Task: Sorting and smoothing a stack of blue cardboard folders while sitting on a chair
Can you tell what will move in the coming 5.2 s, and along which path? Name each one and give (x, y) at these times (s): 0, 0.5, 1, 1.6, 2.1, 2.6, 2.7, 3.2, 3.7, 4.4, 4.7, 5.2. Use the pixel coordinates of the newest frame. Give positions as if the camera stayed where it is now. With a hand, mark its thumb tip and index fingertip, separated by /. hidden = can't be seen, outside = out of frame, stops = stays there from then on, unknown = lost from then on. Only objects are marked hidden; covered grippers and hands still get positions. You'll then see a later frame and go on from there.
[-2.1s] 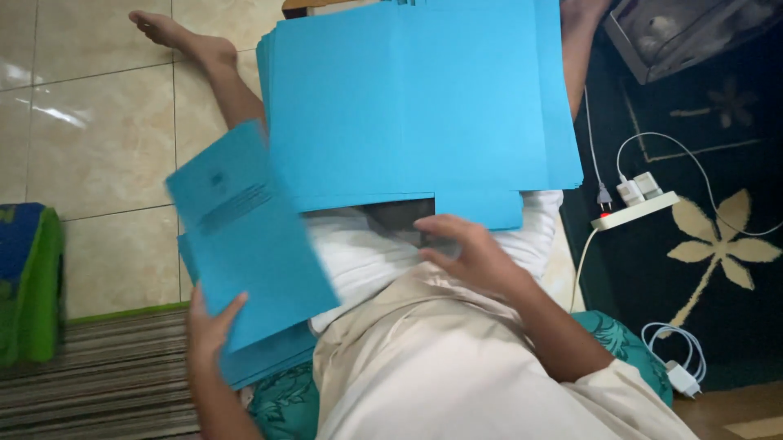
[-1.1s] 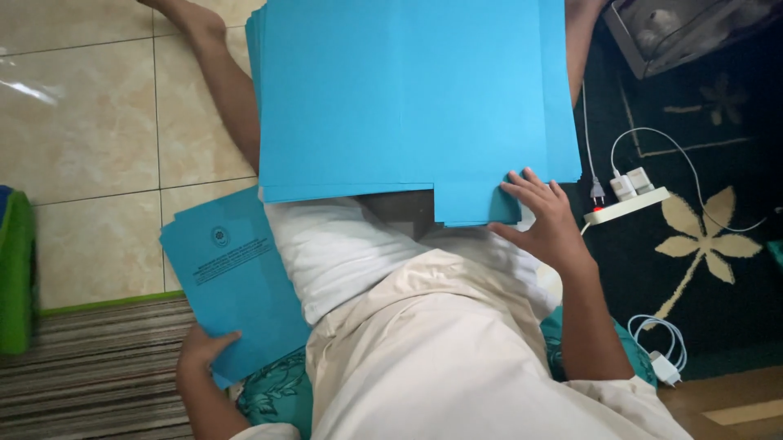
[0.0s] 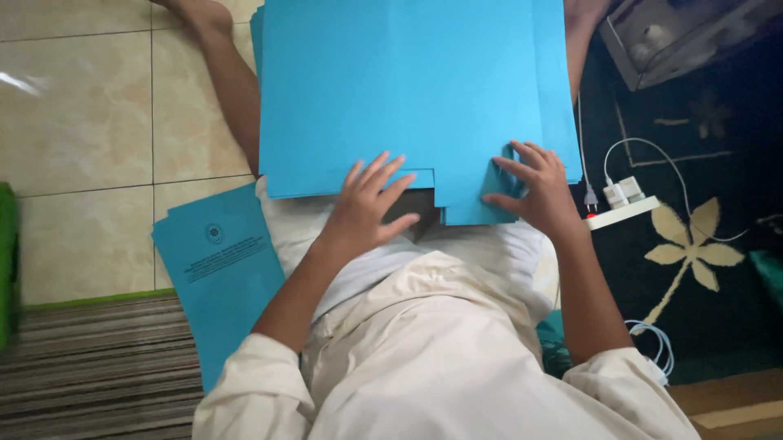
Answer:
blue cardboard folder: (394, 76) (383, 60) (384, 63) (384, 63) (382, 65) (387, 69) (386, 71) (385, 70) (384, 75) (364, 106) (364, 105) (360, 100)
left hand: (416, 220)/(414, 178) (438, 193)/(430, 146) (436, 179)/(427, 152) (533, 159)/(528, 98) (466, 171)/(447, 124) (449, 200)/(437, 136) (460, 197)/(436, 132) (485, 151)/(469, 96) (488, 177)/(469, 128) (461, 225)/(445, 165) (460, 225)/(445, 168) (456, 221)/(446, 163)
right hand: (489, 201)/(494, 161) (468, 184)/(476, 138) (464, 193)/(474, 145) (487, 139)/(498, 124) (470, 151)/(490, 129) (422, 143)/(433, 104) (436, 139)/(452, 104) (469, 143)/(472, 109) (476, 145)/(511, 107) (493, 171)/(495, 144) (461, 144)/(475, 107) (450, 46)/(472, 16)

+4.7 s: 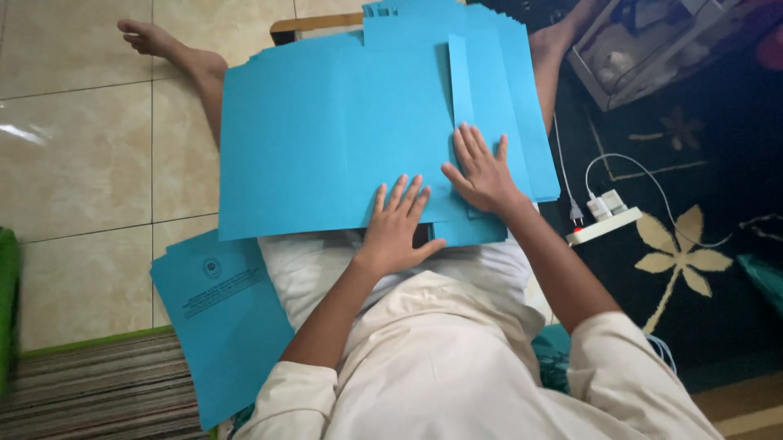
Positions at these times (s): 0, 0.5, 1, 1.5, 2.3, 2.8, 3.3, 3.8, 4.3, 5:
blue cardboard folder: (349, 137) (345, 133) (341, 134) (341, 136) (339, 135) (343, 138) (347, 137) (346, 139) (345, 136) (367, 225)
left hand: (447, 244)/(429, 191) (442, 240)/(428, 186) (442, 236)/(427, 188) (443, 224)/(428, 187) (496, 101)/(471, 76) (486, 91)/(465, 66) (437, 146)/(431, 119) (438, 149)/(432, 118) (438, 149)/(433, 117) (460, 211)/(457, 190)
right hand: (442, 167)/(453, 133) (426, 79)/(445, 52) (424, 108)/(445, 79) (440, 233)/(462, 189) (439, 248)/(464, 197) (449, 252)/(468, 207) (441, 147)/(456, 113) (428, 99)/(455, 69) (457, 228)/(477, 190) (440, 141)/(461, 109)

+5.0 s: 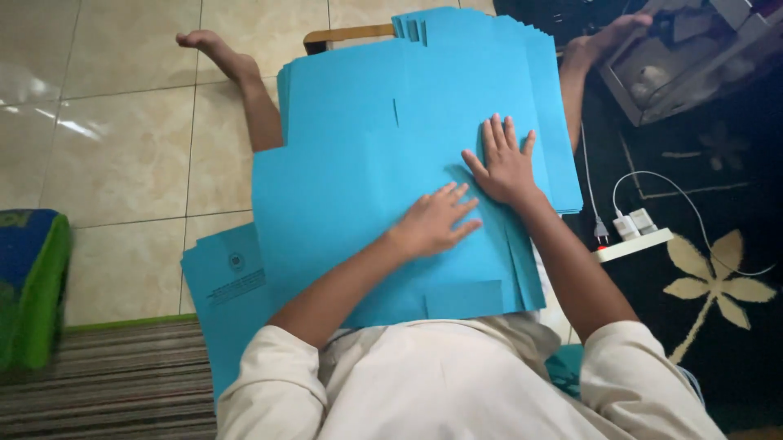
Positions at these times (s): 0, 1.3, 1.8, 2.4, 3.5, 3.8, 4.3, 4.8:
blue cardboard folder: (387, 232) (383, 228) (381, 229) (377, 226) (413, 169) (439, 165) stops
left hand: (478, 224)/(477, 203) (445, 166)/(426, 126) (420, 189)/(404, 135) (428, 187)/(407, 137) (422, 276)/(403, 191) (430, 267)/(441, 221) (431, 175)/(407, 142) (425, 159)/(393, 123)
right hand: (463, 154)/(485, 124) (455, 151)/(460, 132) (395, 167)/(405, 129) (455, 159)/(477, 131) (455, 108)/(465, 91) (543, 70)/(539, 65) (436, 156)/(462, 112) (436, 148)/(460, 113)

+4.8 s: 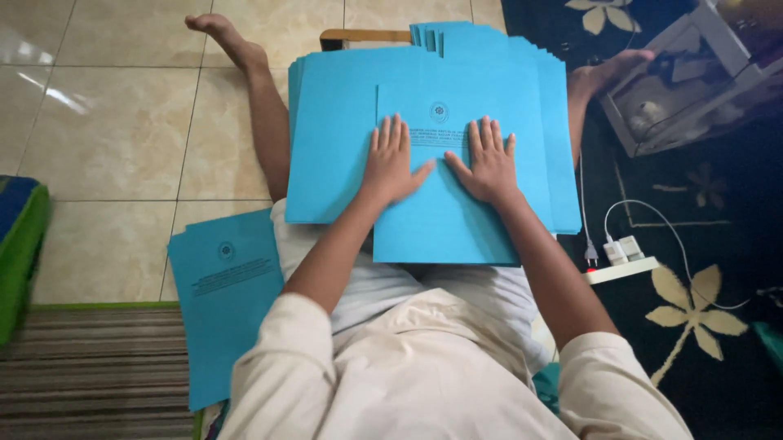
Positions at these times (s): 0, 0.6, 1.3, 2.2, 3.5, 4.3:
blue cardboard folder: (445, 170) (439, 168) (442, 171) (450, 144) (446, 139) (448, 156)
left hand: (433, 166)/(404, 127) (429, 206)/(399, 158) (429, 212)/(400, 163) (434, 204)/(424, 168) (421, 117)/(416, 89) (413, 195)/(386, 158)
right hand: (445, 157)/(471, 124) (375, 109)/(388, 76) (460, 202)/(475, 167) (448, 184)/(459, 155) (461, 104)/(472, 80) (461, 182)/(470, 150)

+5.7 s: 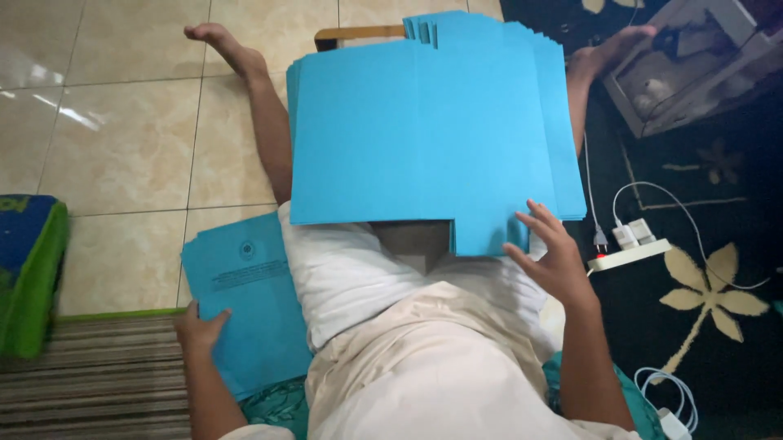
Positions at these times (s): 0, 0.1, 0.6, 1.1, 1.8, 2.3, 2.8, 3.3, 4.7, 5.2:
blue cardboard folder: (420, 130) (420, 130) (420, 130) (421, 130) (394, 115) (380, 116) (379, 116) (377, 118) (367, 141) (363, 145)
left hand: (230, 306)/(194, 302) (230, 312)/(194, 311) (227, 315)/(204, 325) (228, 315)/(200, 326) (330, 248)/(308, 215) (430, 228)/(427, 181) (506, 212)/(499, 155) (455, 224)/(438, 172) (437, 246)/(419, 203) (439, 237)/(423, 207)
right hand: (503, 250)/(514, 216) (497, 256)/(506, 217) (492, 260)/(497, 223) (499, 249)/(494, 229) (464, 220)/(472, 180) (446, 221)/(461, 176) (466, 187)/(484, 151) (456, 190)/(478, 157) (486, 202)/(515, 178) (458, 217)/(479, 187)

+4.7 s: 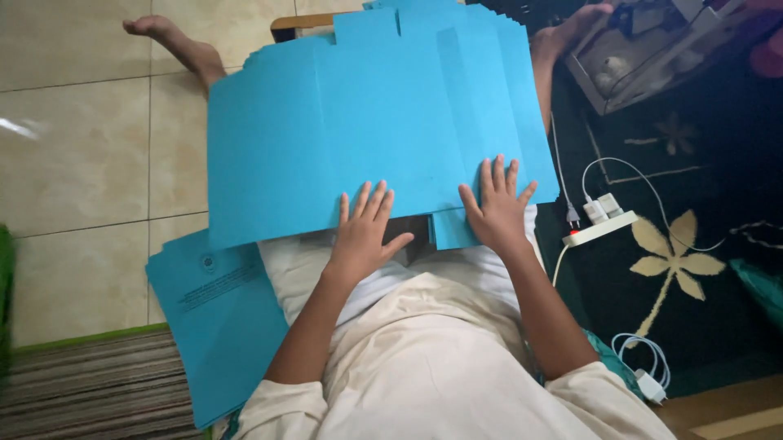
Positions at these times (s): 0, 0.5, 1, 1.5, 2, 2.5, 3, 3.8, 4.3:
blue cardboard folder: (333, 134) (330, 138) (323, 142) (324, 140) (314, 134) (314, 135) (316, 139) (332, 185) (364, 221)
left hand: (413, 237)/(392, 194) (415, 227)/(396, 198) (461, 127)/(441, 99) (450, 168)/(433, 138) (409, 190)/(403, 158) (407, 188)/(401, 154) (418, 208)/(402, 160) (415, 256)/(422, 211) (460, 294)/(458, 240)
right hand: (459, 188)/(485, 162) (432, 206)/(450, 174) (424, 224)/(452, 183) (436, 230)/(455, 198) (413, 147)/(428, 116) (380, 67)/(403, 33) (406, 165)/(425, 121) (452, 190)/(449, 170) (440, 163)/(468, 125)

